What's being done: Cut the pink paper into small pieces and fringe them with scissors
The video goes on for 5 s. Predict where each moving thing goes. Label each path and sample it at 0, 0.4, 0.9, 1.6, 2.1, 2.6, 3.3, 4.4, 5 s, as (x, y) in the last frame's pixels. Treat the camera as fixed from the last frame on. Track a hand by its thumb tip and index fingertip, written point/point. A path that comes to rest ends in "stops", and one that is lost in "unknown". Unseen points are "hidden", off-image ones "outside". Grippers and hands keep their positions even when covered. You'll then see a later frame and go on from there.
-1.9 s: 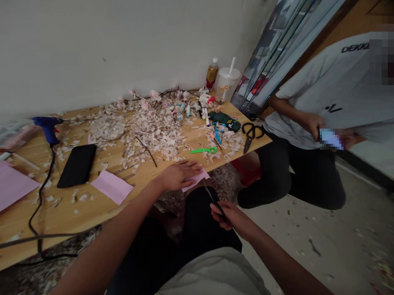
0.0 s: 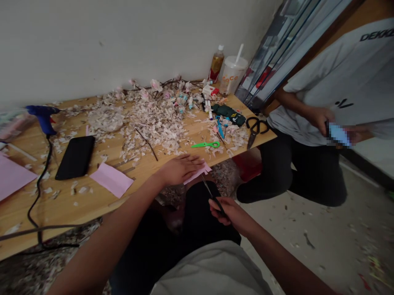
black-handled scissors: (214, 199) (215, 196) (214, 199) (210, 196) (208, 197) (207, 198) (206, 204) (204, 199) (202, 199)
right hand: (209, 199)/(214, 211) (208, 196)/(214, 207) (207, 198)/(214, 209) (203, 196)/(208, 207) (203, 200)/(210, 210) (200, 199)/(206, 209) (199, 207)/(206, 217) (198, 201)/(205, 212) (194, 200)/(201, 210)

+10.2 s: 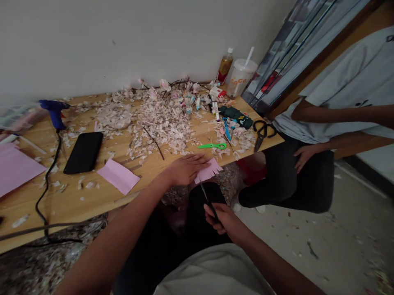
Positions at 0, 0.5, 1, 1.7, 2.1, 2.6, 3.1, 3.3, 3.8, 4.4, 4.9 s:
small fringed pink paper: (209, 170) (209, 171) (209, 169) (209, 169) (209, 169) (209, 169) (207, 171) (208, 170) (207, 171) (161, 187) (151, 186)
black-handled scissors: (208, 202) (207, 199) (207, 199) (207, 199) (207, 199) (206, 201) (228, 201) (236, 175) (231, 168) (201, 179) (188, 202)
left hand: (198, 173)/(211, 165) (199, 171)/(210, 166) (198, 171)/(210, 166) (199, 170)/(210, 165) (200, 170)/(211, 165) (200, 171)/(210, 165) (197, 171)/(211, 167) (197, 171)/(210, 168) (186, 167)/(183, 154) (170, 183)/(167, 177) (161, 185)/(158, 180)

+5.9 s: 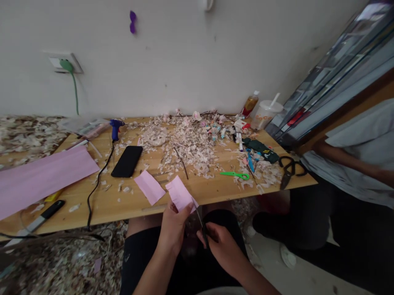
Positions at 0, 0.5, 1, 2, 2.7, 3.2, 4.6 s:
small fringed pink paper: (180, 195) (179, 195) (177, 197) (174, 197) (175, 199) (176, 200) (177, 206)
black-handled scissors: (202, 227) (200, 232) (197, 235) (197, 231) stops
left hand: (194, 203)/(188, 194) (189, 205)/(182, 192) (187, 205)/(179, 194) (185, 206)/(180, 196) (187, 208)/(180, 196) (189, 210)/(182, 199) (188, 212)/(184, 204)
right hand: (197, 235)/(205, 243) (196, 239)/(197, 243) (193, 239)/(195, 244) (193, 237)/(194, 242) (194, 241)/(196, 247) (194, 240)/(198, 247) (198, 242)/(201, 249)

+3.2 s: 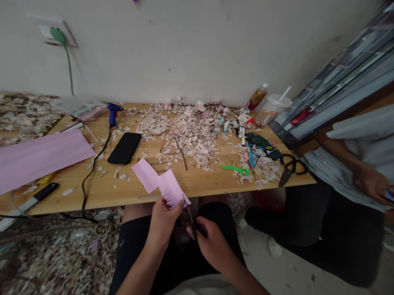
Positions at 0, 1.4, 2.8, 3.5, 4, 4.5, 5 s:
small fringed pink paper: (172, 189) (173, 195) (173, 203) (176, 205) (177, 209) (176, 211) (177, 213)
left hand: (186, 200)/(179, 189) (184, 202)/(180, 193) (182, 203)/(179, 204) (182, 202)/(179, 199) (182, 203)/(179, 203) stops

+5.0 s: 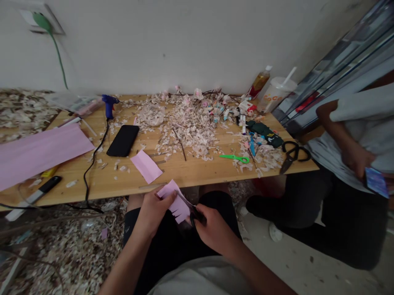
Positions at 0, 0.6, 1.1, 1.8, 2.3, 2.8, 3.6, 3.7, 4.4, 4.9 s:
small fringed pink paper: (175, 201) (175, 201) (176, 207) stops
left hand: (178, 191)/(177, 191) (176, 195)/(175, 197) (177, 198)/(177, 200) (176, 197)/(175, 199) (177, 197)/(176, 199) (178, 195)/(176, 197) (179, 197)/(173, 196) (178, 197)/(175, 195) (176, 195)/(175, 201) (176, 194)/(173, 199)
right hand: (192, 218)/(190, 219) (190, 220)/(188, 219) (194, 220)/(190, 219) (193, 221)/(193, 223) (192, 221)/(190, 223) (190, 220)/(187, 220) (186, 225)/(183, 221) (187, 224)/(184, 221) (188, 221)/(184, 215) (187, 220)/(183, 216)

